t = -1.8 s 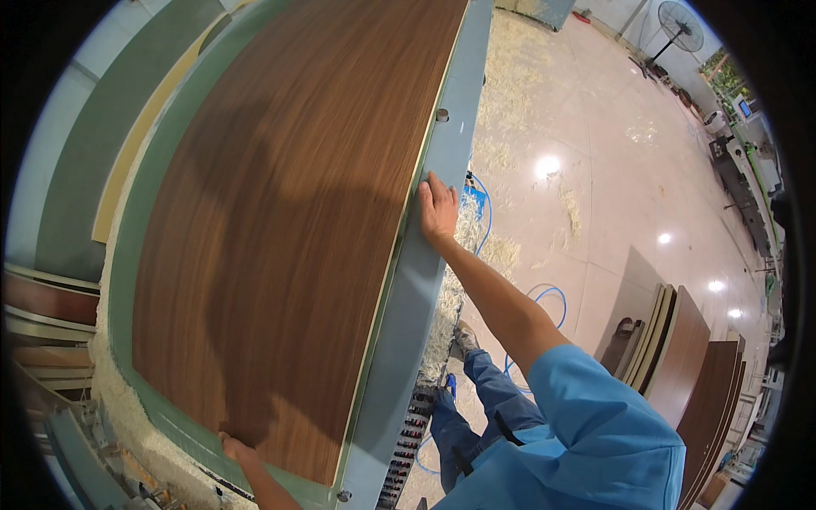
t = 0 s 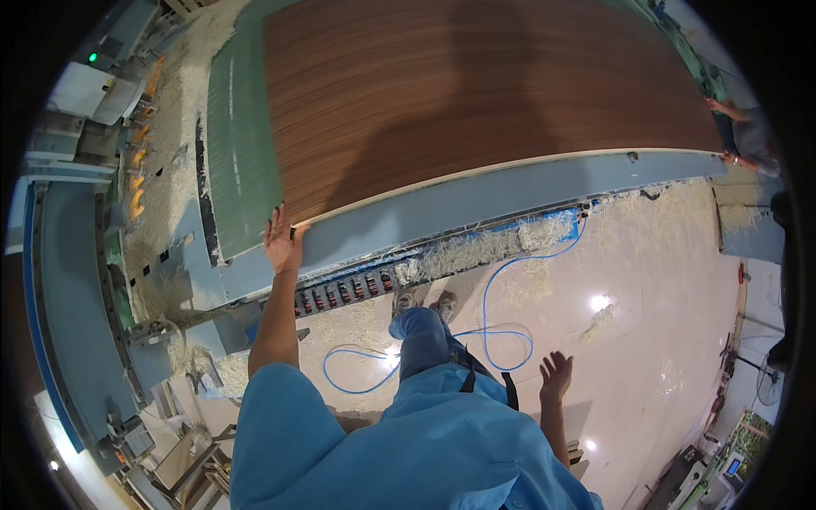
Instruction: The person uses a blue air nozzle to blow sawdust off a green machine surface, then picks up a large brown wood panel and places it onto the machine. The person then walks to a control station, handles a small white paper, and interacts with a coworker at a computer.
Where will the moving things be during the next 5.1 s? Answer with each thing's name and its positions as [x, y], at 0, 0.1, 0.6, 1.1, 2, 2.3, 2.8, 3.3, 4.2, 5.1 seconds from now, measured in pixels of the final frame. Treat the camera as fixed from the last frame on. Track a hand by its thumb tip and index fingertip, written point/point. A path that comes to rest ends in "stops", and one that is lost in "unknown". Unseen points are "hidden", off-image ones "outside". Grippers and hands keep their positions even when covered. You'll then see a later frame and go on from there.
large brown wood panel: [478, 83] [480, 82] [468, 79] [446, 82] [623, 41] stops
left hand: [309, 225]/[285, 207] [308, 224]/[286, 208] [312, 218]/[289, 200] [313, 214]/[296, 195] [301, 209]/[276, 195] [302, 211]/[276, 197] [305, 213]/[282, 198] [301, 205]/[279, 188] [560, 325]/[552, 320] [693, 341]/[688, 338]
right hand: [570, 362]/[555, 357] [574, 355]/[559, 348] [562, 405]/[550, 399] [513, 444]/[502, 441] [526, 442]/[519, 437] [515, 434]/[509, 431] [464, 431]/[460, 427] [446, 445]/[443, 442] [567, 420]/[560, 417] [614, 395]/[610, 396]

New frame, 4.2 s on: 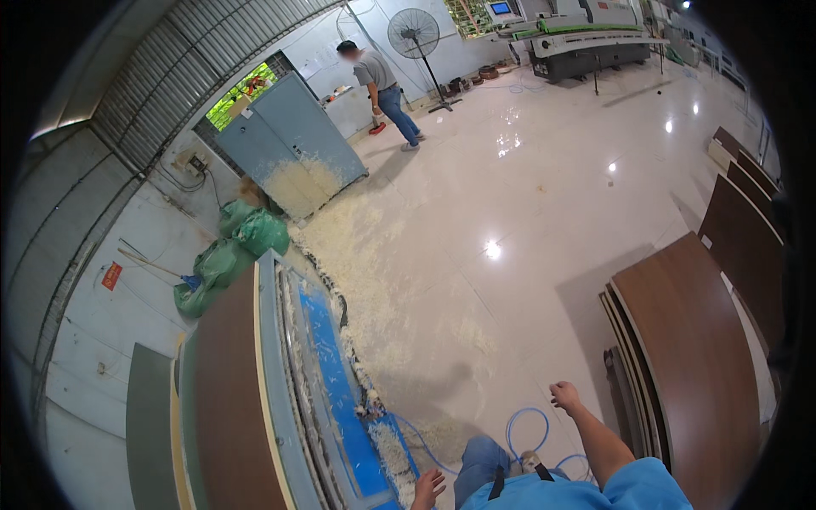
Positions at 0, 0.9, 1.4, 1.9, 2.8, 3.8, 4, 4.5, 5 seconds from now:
left hand: [433, 470]/[436, 470] [421, 234]/[424, 239] [398, 266]/[405, 275] [364, 190]/[369, 201] [326, 183]/[329, 184] [241, 119]/[243, 122] [240, 119]/[241, 121] [241, 118]/[242, 119] [245, 126]/[246, 126]
right hand: [550, 389]/[551, 395] [524, 296]/[527, 299] [465, 174]/[466, 178] [437, 186]/[438, 187] [349, 147]/[352, 152] [254, 105]/[253, 106] [248, 106]/[249, 109] stops

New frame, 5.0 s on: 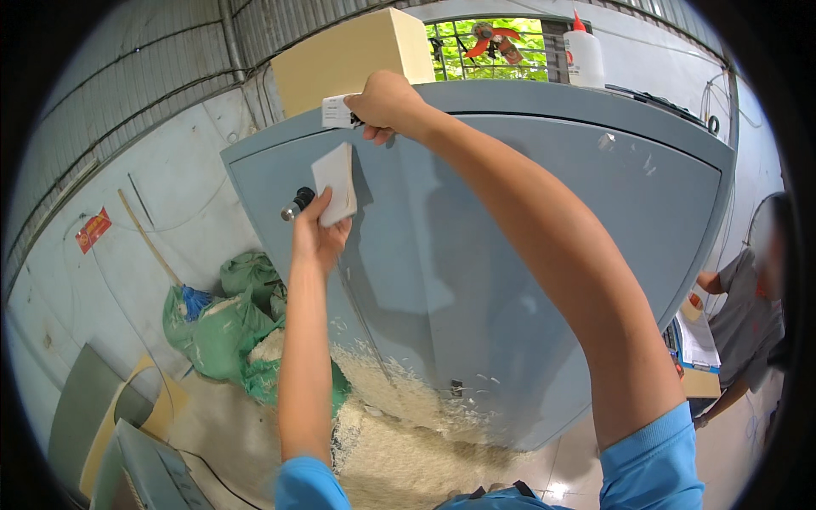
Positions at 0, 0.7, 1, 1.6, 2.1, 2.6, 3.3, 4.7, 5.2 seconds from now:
small stack of white paper slips: [335, 184] [471, 487] [538, 483] outside outside outside outside [712, 364] [703, 435]
roll of beige tape: [691, 306] [691, 306] [691, 306] [691, 306] [691, 306] [691, 306] [691, 306] [689, 325] [692, 321]
left hand: [325, 189]/[334, 189] [465, 482]/[478, 480] [534, 483]/[536, 479] outside/[592, 507] outside outside outside [703, 382]/[695, 359] [709, 439]/[694, 429]
right hand: [362, 105]/[359, 118] [491, 448]/[494, 442] [569, 487]/[566, 486] [649, 495]/[650, 490] [660, 493]/[656, 485] [679, 470]/[675, 464] [718, 366]/[712, 367] [688, 334]/[681, 327] [691, 329]/[685, 314]

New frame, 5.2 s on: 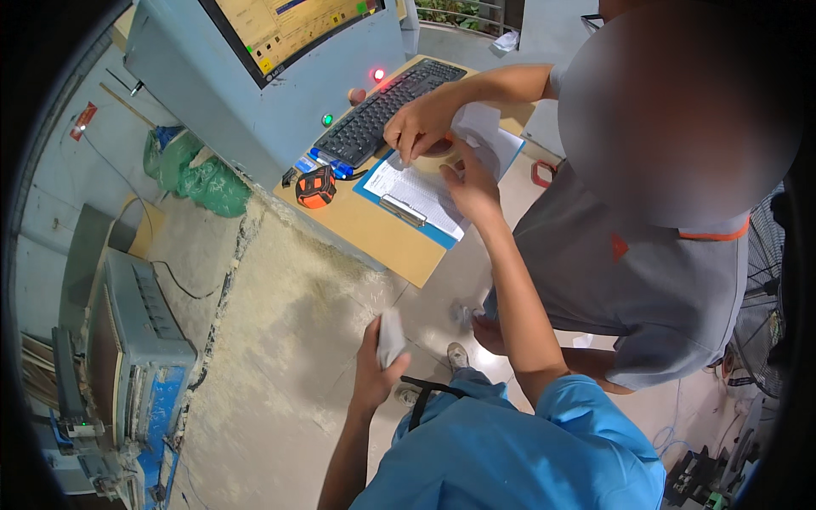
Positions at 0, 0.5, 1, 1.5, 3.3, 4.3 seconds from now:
small stack of white paper slips: [390, 338] [372, 433] [371, 416] [379, 422] [389, 415] [390, 407]
left hand: [406, 357]/[385, 317] [382, 434]/[380, 434] [376, 413]/[377, 411] [384, 419]/[385, 418] [394, 414]/[396, 412] [393, 402]/[398, 400]
right hand: [446, 170]/[455, 149] [458, 220]/[462, 201] [460, 227]/[462, 207] [461, 241]/[460, 216] stops

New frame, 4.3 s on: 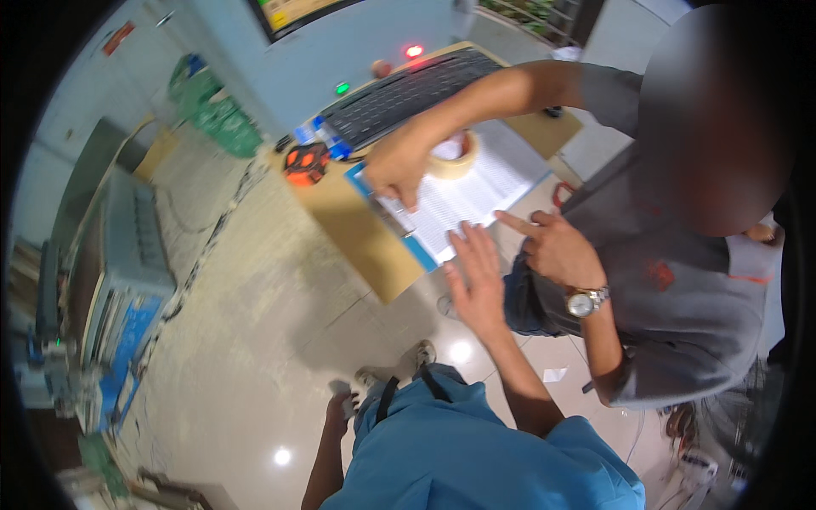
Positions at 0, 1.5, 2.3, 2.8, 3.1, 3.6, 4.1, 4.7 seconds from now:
small stack of white paper slips: [342, 394] [234, 453] [266, 472] [293, 460] [332, 454] [391, 454] [403, 442] [411, 446]
left hand: [346, 391]/[352, 389] [211, 435]/[232, 421] [245, 453]/[274, 444] [276, 435]/[304, 432] [313, 428]/[337, 422] [372, 433]/[394, 424] [389, 423]/[407, 413] [398, 427]/[414, 418]
right hand: [450, 266]/[454, 236] [254, 473]/[235, 451] [276, 483]/[271, 471] [298, 472]/[301, 467] [337, 463]/[341, 457] [396, 463]/[401, 454] [415, 459]/[412, 447] [420, 459]/[418, 447]

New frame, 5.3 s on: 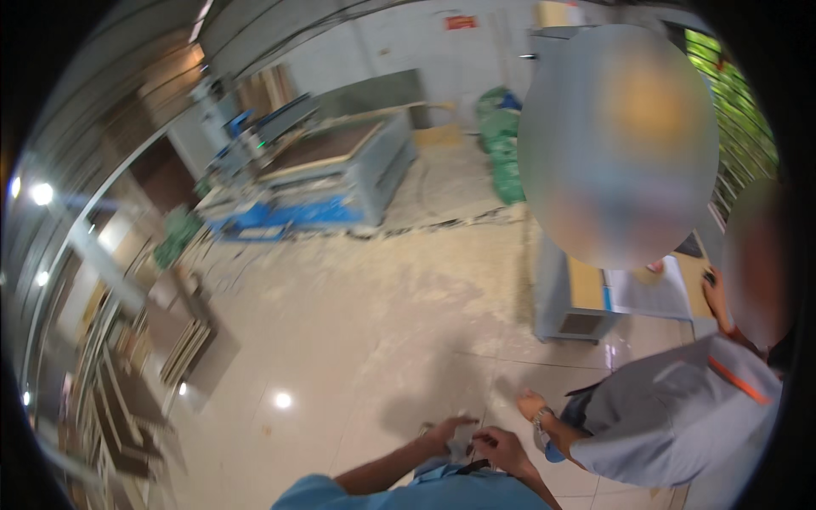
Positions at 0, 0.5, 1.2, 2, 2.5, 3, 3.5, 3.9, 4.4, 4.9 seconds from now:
small stack of white paper slips: [459, 440] [368, 312] [396, 454] [400, 432] [402, 417] [416, 404] [425, 396] [431, 396] [397, 414] [397, 411]
left hand: [462, 414]/[472, 420] [368, 303]/[369, 294] [411, 438]/[408, 439] [410, 432]/[405, 432] [418, 401]/[413, 401] [433, 391]/[429, 392] [433, 384]/[433, 386] [439, 391]/[437, 390] [408, 408]/[405, 409] [406, 406]/[404, 405]
right hand: [476, 445]/[476, 437] [489, 442]/[489, 437] [483, 445]/[486, 440] [561, 322]/[561, 312] [579, 294]/[581, 287] [565, 323]/[568, 314] [536, 342]/[540, 335] [508, 349]/[510, 342] [504, 352]/[506, 345] [625, 308]/[642, 301]

